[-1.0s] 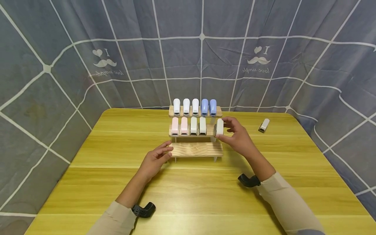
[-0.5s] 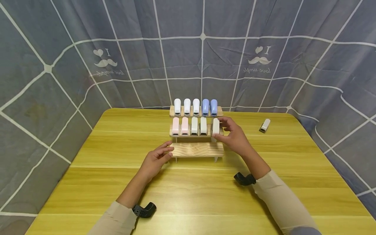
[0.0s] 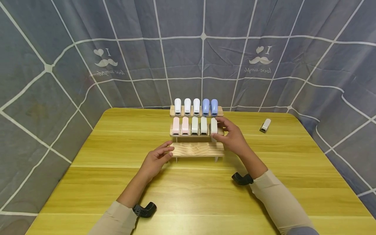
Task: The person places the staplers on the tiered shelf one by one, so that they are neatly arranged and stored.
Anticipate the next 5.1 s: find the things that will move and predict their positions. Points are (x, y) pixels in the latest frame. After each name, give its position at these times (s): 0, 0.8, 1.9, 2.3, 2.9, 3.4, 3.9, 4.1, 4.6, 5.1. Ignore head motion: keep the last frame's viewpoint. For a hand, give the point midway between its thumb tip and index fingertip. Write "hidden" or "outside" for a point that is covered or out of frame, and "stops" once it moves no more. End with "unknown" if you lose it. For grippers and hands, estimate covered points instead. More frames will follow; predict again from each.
right hand: (211, 127) (210, 126) (213, 125) (227, 122) (255, 120) (267, 119) (266, 122) (266, 121) (264, 121) (261, 126)

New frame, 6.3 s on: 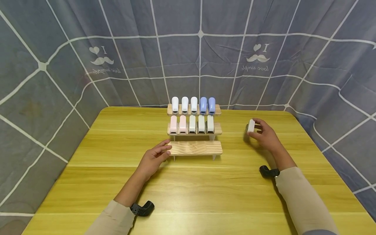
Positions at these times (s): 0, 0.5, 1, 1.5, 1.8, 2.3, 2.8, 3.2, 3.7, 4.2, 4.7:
pale green mini stapler: (250, 127) (244, 125) (235, 124) (222, 125) (220, 125) stops
right hand: (249, 125) (242, 125) (232, 123) (219, 125) (217, 125) stops

